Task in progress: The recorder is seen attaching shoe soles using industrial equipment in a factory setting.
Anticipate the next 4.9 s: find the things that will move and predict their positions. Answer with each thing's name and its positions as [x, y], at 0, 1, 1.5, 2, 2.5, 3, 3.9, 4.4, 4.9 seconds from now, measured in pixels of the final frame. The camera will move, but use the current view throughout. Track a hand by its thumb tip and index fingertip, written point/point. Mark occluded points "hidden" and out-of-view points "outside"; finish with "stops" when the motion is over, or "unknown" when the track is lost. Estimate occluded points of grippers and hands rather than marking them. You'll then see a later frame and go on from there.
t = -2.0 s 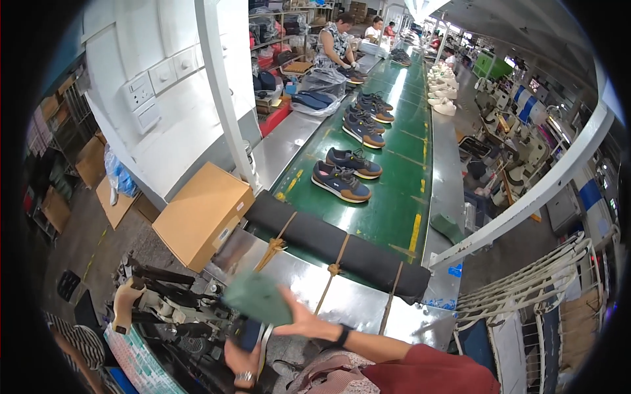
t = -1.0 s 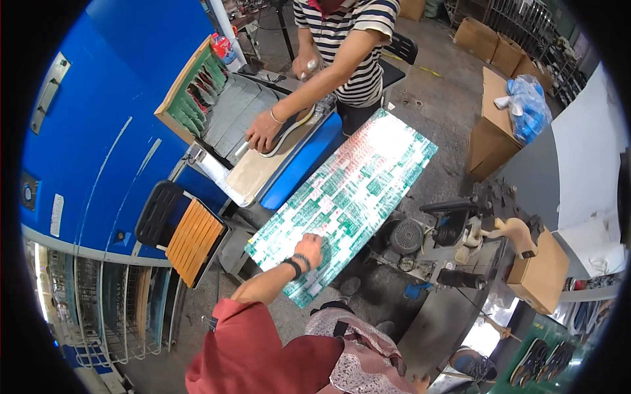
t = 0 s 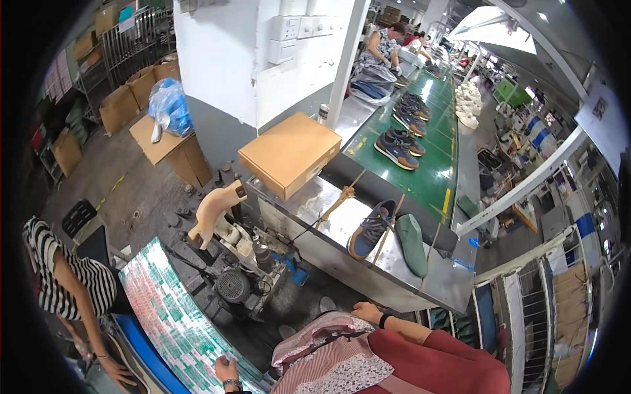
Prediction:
navy and brown sneaker: [373, 230] [373, 230] [373, 230] [373, 230] hidden hidden hidden hidden [369, 217]
navy and brown sneaker: [148, 364] [194, 350] [339, 296] [314, 252] [286, 246] [298, 243] [341, 310] [355, 281] [370, 249]
green shoe last: hidden hidden hidden [269, 243] hidden hidden [271, 261] [394, 205] [405, 248]
left hand: [234, 360]/[224, 358] [207, 366]/[189, 363] [334, 324]/[309, 301] [318, 280]/[293, 248] [302, 265]/[263, 258] [272, 258]/[281, 238] [323, 326]/[322, 311] [355, 285]/[340, 279] [382, 247]/[377, 235]
right hand: [352, 313]/[355, 308] [364, 301]/[363, 301] [347, 300]/[333, 301] [315, 239]/[299, 204] [267, 256]/[241, 219] [286, 260]/[260, 226] [275, 257]/[266, 267] [401, 234]/[413, 196] [415, 251]/[428, 241]

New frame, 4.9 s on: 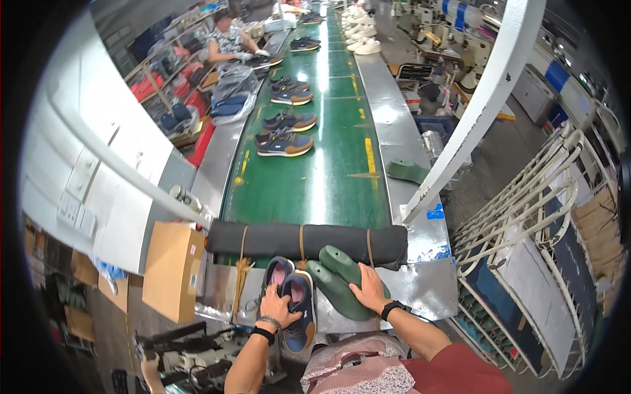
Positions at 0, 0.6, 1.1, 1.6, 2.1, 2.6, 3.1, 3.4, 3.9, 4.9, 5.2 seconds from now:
navy and brown sneaker: [276, 281] [263, 266] [271, 194] stops
green shoe last: [342, 266] [355, 280] [354, 307] [386, 332] [497, 374] hidden hidden hidden hidden hidden hidden
navy and brown sneaker: [298, 310] [269, 233] [279, 162] stops
green shoe last: [335, 291] [325, 297] [338, 285] [368, 319] [494, 374] hidden hidden hidden hidden hidden hidden
left hand: [300, 315]/[289, 302] [247, 228]/[237, 235] [323, 290]/[319, 281] [362, 340]/[357, 318] [485, 385]/[494, 366] [501, 360]/[511, 344] outside/[436, 387] outside outside outside outside
right hand: [351, 287]/[362, 263] [319, 295]/[323, 266] [344, 325]/[372, 318] [379, 355]/[381, 342] [491, 387]/[490, 384] [516, 347]/[518, 342] [464, 382]/[472, 376] [445, 384]/[447, 373] outside/[396, 386] [394, 393]/[393, 386] outside/[387, 388]

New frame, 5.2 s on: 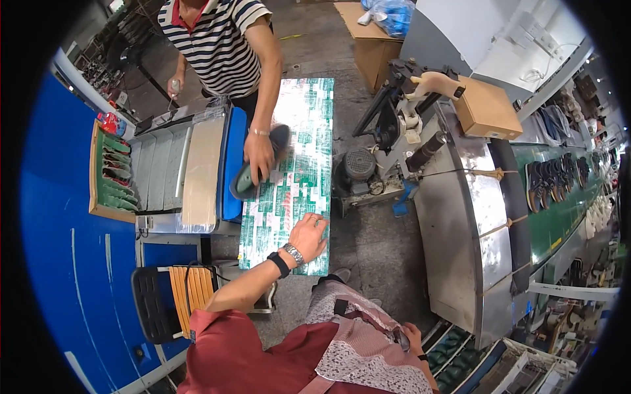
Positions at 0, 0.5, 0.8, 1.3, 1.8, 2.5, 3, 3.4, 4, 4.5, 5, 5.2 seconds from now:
navy and brown sneaker: [260, 163] [289, 179] [328, 203] [482, 190] [474, 145] [462, 159] [472, 176] [419, 226] [473, 194] [496, 205] stops
green shoe last: [246, 179] [316, 169] [370, 163] [461, 156] hidden hidden hidden [436, 155] [529, 196] [507, 239] stops
left hand: [324, 239]/[327, 221] [286, 192]/[274, 168] [316, 219]/[305, 191] [458, 202]/[478, 184] [451, 185]/[451, 139] [426, 156]/[430, 159] [437, 170]/[442, 175] [388, 235]/[387, 209] [466, 206]/[459, 187] [461, 218]/[466, 197] [331, 236]/[324, 234] [326, 232]/[321, 232]
right hand: [403, 329]/[404, 324] [407, 332]/[411, 329] [428, 301]/[425, 302] [477, 189]/[465, 183] [466, 146]/[481, 115] [454, 159]/[476, 120] [465, 178]/[493, 146] [459, 157]/[431, 161] [505, 227]/[511, 207] [497, 254]/[503, 250] [461, 247]/[469, 235] [450, 242]/[454, 234]

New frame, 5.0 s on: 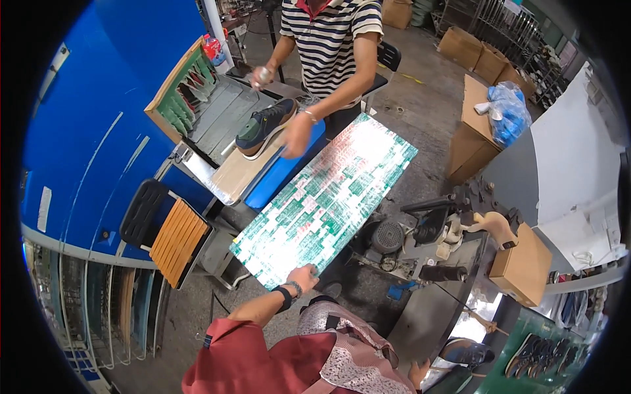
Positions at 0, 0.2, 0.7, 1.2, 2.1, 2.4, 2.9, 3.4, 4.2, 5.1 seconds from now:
navy and brown sneaker: [267, 128] [267, 128] [267, 128] [267, 128] [267, 128] [267, 128] [267, 128] [321, 207] [469, 359] [464, 319]
green shoe last: [251, 129] [251, 129] [251, 129] [251, 129] [251, 129] [251, 129] [251, 129] [328, 196] [449, 303] hidden
left hand: [318, 281]/[315, 274] [318, 275]/[314, 271] [308, 264]/[301, 260] [331, 302]/[327, 293] [324, 283]/[322, 278] [328, 283]/[327, 276] [353, 293]/[359, 283] [308, 219]/[314, 201] [423, 347]/[461, 339] [440, 302]/[441, 305]
right hand: [414, 363]/[428, 358] [407, 353]/[416, 349] [380, 359]/[383, 358] [387, 358]/[391, 354] [388, 347]/[390, 344] [384, 356]/[386, 353] [381, 356]/[382, 352] [373, 367]/[377, 366] [467, 350]/[477, 325] [459, 302]/[493, 277]

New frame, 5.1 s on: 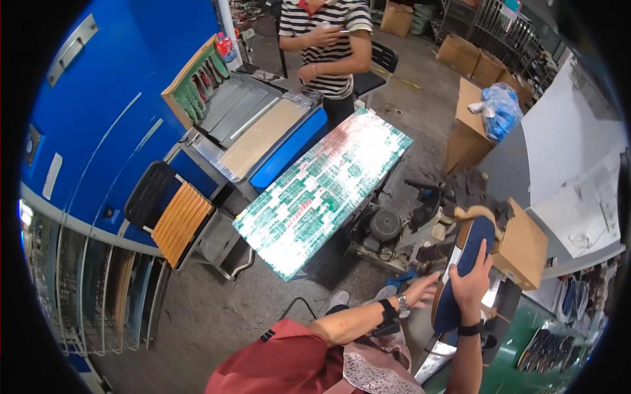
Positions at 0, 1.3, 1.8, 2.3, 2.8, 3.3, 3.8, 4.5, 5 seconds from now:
navy and brown sneaker: [470, 336] [470, 336] [470, 336] [470, 336] [470, 329] [463, 313] [505, 341] [511, 356] [511, 356]
green shoe last: [448, 376] [448, 376] [448, 376] [450, 385] outside [445, 393] [442, 389] [418, 382] outside
navy and brown sneaker: [461, 276] [375, 295] [473, 351] [473, 351] [456, 354] [457, 343] [528, 345] [525, 353] [525, 353]
green shoe last: hidden [398, 211] [485, 375] [432, 369] [441, 382] [437, 375] [414, 371] [425, 361] outside
left hand: [437, 275]/[439, 282] [359, 299]/[352, 298] [470, 347]/[474, 332] [466, 346]/[473, 340] [465, 342]/[467, 340] [465, 331]/[467, 326] [532, 338]/[529, 338] [442, 362]/[443, 358] outside
right hand: [456, 269]/[487, 240] [477, 266]/[462, 238] [475, 381]/[486, 388] [441, 383]/[448, 387] [445, 380]/[452, 388] [446, 369]/[459, 379] [429, 370]/[450, 371] [439, 371]/[413, 372] outside

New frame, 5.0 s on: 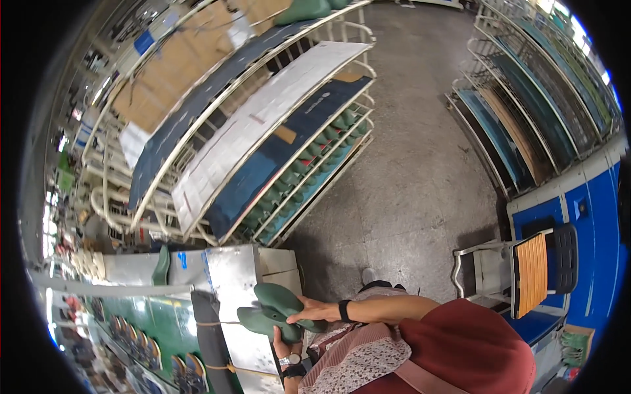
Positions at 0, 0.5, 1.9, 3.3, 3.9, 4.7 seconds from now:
green shoe last: [288, 305] [360, 197] hidden hidden hidden hidden
green shoe last: [266, 323] [334, 208] [354, 120] hidden hidden hidden
left hand: [271, 327]/[282, 318] [339, 219]/[325, 214] [360, 125]/[341, 122] [461, 276]/[461, 283] [486, 224]/[488, 225] [491, 234]/[490, 232]
right hand: [288, 323]/[288, 300] [357, 199]/[365, 199] [413, 141]/[414, 134] [431, 143]/[430, 144] [421, 229]/[409, 232] outside

